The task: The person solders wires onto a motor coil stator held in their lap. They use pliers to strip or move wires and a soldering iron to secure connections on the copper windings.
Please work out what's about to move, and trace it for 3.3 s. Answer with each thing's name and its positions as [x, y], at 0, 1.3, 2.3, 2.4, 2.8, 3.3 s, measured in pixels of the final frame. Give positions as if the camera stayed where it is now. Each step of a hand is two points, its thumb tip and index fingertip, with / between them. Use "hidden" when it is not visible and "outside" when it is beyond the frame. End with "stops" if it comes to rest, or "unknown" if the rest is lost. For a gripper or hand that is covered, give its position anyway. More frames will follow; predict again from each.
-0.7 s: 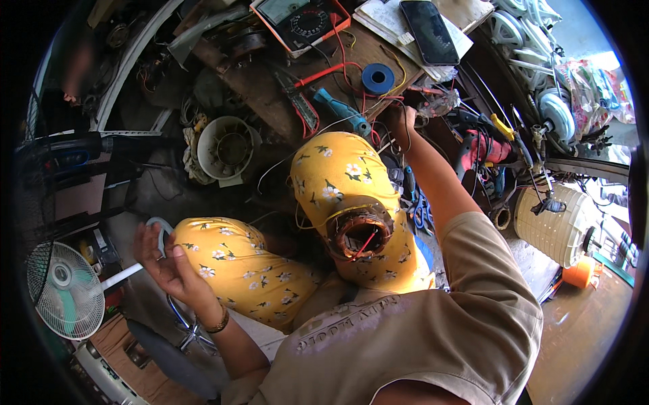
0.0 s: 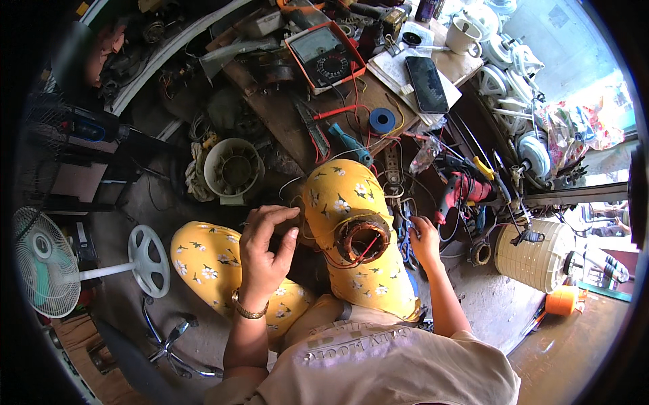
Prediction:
left hand: [296, 229]/[294, 213] [434, 321]/[460, 307] [264, 10]/[265, 10] [266, 2]/[267, 3] outside outside
right hand: [412, 229]/[412, 219] [410, 227]/[406, 220] [421, 223]/[420, 217] [424, 227]/[422, 221] [426, 233]/[425, 227] [422, 230]/[420, 225]

